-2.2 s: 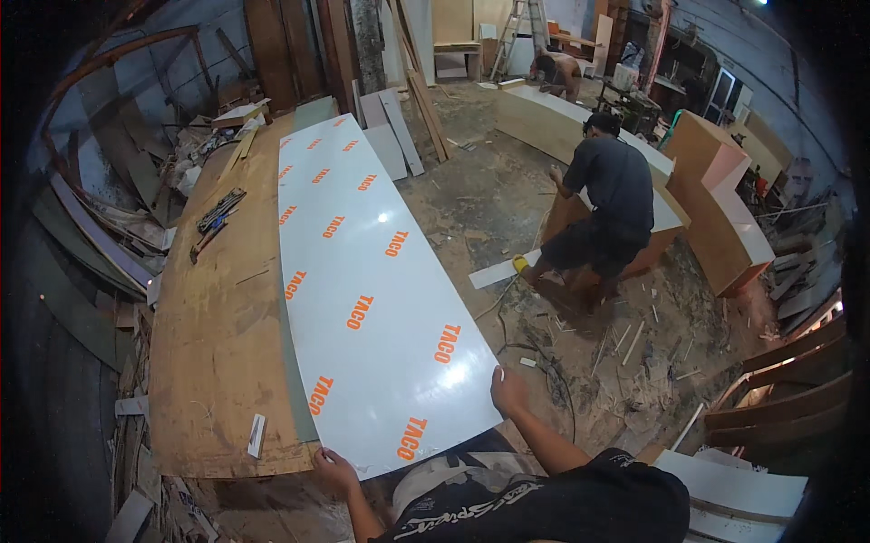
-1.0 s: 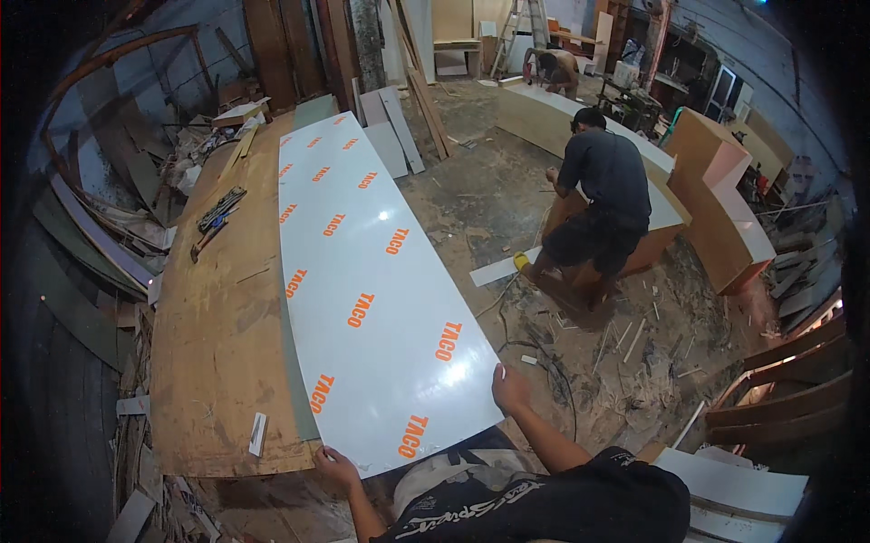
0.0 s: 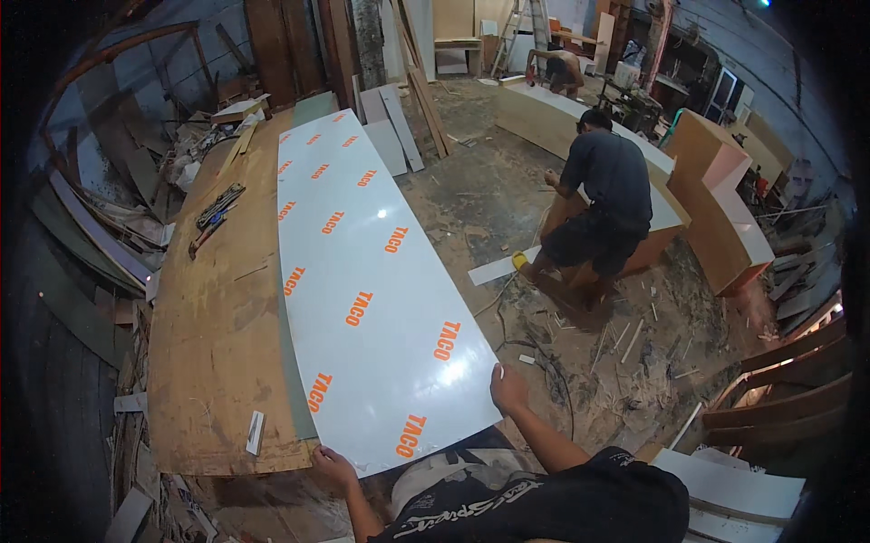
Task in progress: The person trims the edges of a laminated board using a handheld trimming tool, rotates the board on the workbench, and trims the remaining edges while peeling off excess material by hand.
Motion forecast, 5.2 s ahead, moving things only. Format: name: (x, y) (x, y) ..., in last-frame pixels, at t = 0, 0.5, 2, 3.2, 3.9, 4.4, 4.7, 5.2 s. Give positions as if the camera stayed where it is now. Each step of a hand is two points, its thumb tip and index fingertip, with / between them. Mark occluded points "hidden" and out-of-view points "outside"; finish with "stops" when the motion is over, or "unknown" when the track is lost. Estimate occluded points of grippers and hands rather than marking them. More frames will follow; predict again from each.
white laminated board with orange TACO logos: (347, 238) (350, 237) (347, 237) (348, 261) (356, 256) (354, 261) stops
left hand: (323, 445)/(322, 446) (324, 446)/(322, 446) (324, 450)/(322, 452) (337, 476)/(336, 477) (327, 467)/(329, 470) stops
right hand: (499, 362)/(502, 368) (499, 362)/(502, 367) (500, 363)/(503, 368) (508, 407)/(512, 406) (524, 402)/(518, 403) (506, 372)/(508, 387) (509, 375)/(506, 382) (525, 404)/(520, 406)

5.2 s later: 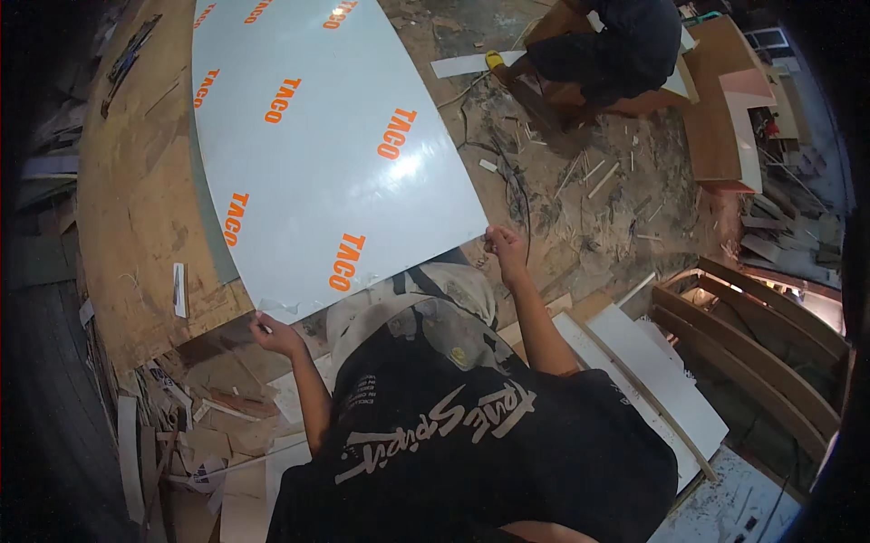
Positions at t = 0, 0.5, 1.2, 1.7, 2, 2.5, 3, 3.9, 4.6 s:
white laminated board with orange TACO logos: (283, 43) (284, 58) (264, 29) (261, 29) (279, 15) (269, 16) (278, 18) (239, 36) (267, 21)
right hand: (489, 223)/(482, 225) (494, 220)/(484, 222) (498, 215)/(480, 230) (483, 218)/(440, 210) (483, 219)/(440, 204) (473, 215)/(441, 209) (716, 293)/(663, 211) (641, 392)/(386, 387) (456, 170)/(462, 186)

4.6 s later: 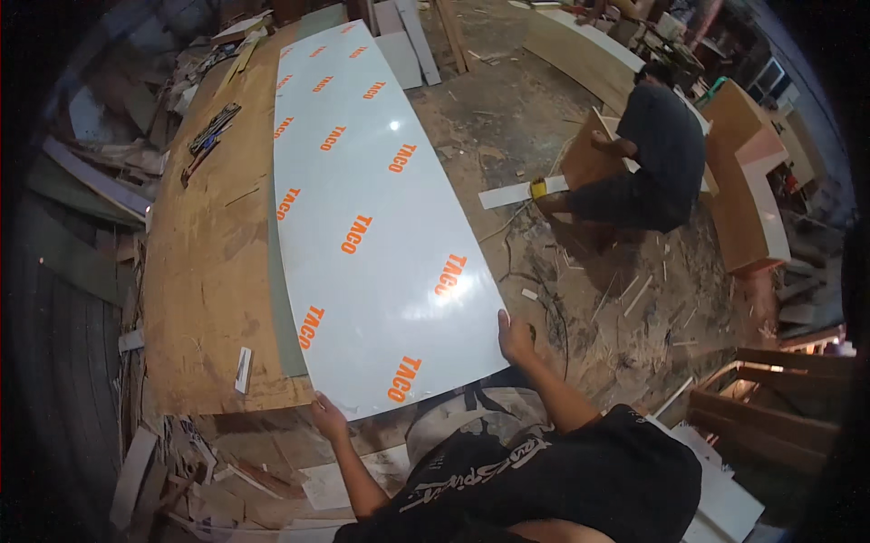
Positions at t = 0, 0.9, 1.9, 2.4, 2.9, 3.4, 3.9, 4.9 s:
white laminated board with orange TACO logos: (348, 155) (347, 140) (330, 129) (337, 133) (338, 134) (331, 134) (326, 133) (313, 141)
left hand: (318, 387)/(320, 392) (352, 396)/(360, 399) (355, 364)/(355, 370) (358, 368)/(354, 373) (356, 366)/(351, 371) (357, 361)/(353, 366) (370, 358)/(369, 356) (357, 304)/(376, 296)
right hand: (501, 308)/(507, 320) (529, 277)/(534, 288) (504, 221)/(509, 236) (501, 231)/(504, 240) (501, 245)/(500, 241) (523, 248)/(510, 263) (499, 265)/(485, 274) (505, 255)/(481, 260)

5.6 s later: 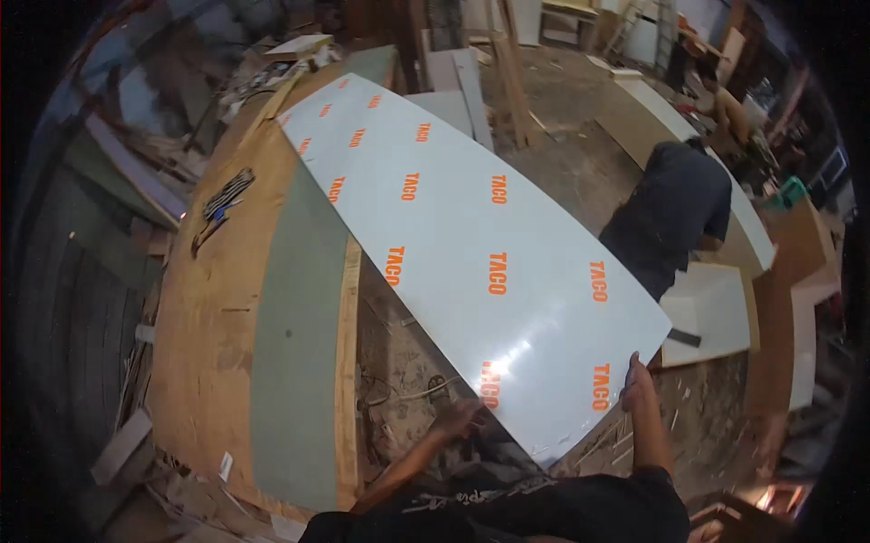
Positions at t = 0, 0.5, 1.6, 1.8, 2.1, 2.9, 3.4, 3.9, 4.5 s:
white laminated board with orange TACO logos: (424, 197) (429, 189) (429, 203) (428, 200) (423, 198) (399, 271) (412, 315) (440, 402) (471, 415)
left hand: (476, 395)/(479, 401) (426, 217)/(422, 204) (488, 151)/(479, 150) (487, 152)/(479, 147) (477, 145)/(463, 145) (402, 164)/(381, 168) (378, 204)/(358, 217) (353, 297)/(340, 315) (367, 349)/(360, 367)
right hand: (634, 348)/(621, 358) (645, 361)/(656, 381) (650, 354)/(646, 377) (647, 348)/(644, 371) (649, 342)/(645, 365) (654, 270)/(651, 289) (632, 240)/(632, 260) (606, 200)/(609, 207) (576, 158)/(581, 160)

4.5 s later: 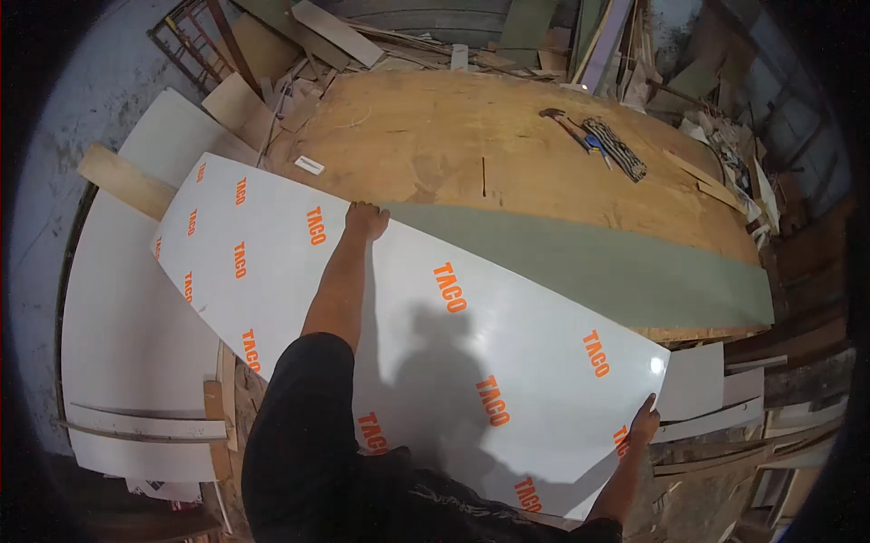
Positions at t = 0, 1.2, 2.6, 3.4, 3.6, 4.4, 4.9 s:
white laminated board with orange TACO logos: (333, 310) (347, 309) (328, 325) (373, 311) (377, 321) (130, 301) (115, 289)
left hand: (379, 210)/(366, 212) (312, 278)/(293, 257) (249, 381)/(267, 378) (268, 413)/(259, 402) (215, 387)/(219, 392) (138, 375)/(145, 377) (172, 482)/(176, 482)
right hand: (647, 388)/(649, 400) (648, 357)/(647, 374) (593, 455)/(579, 446) (527, 443)/(504, 448) (500, 433)/(481, 440) (121, 363)/(121, 347) (104, 326)/(104, 308)

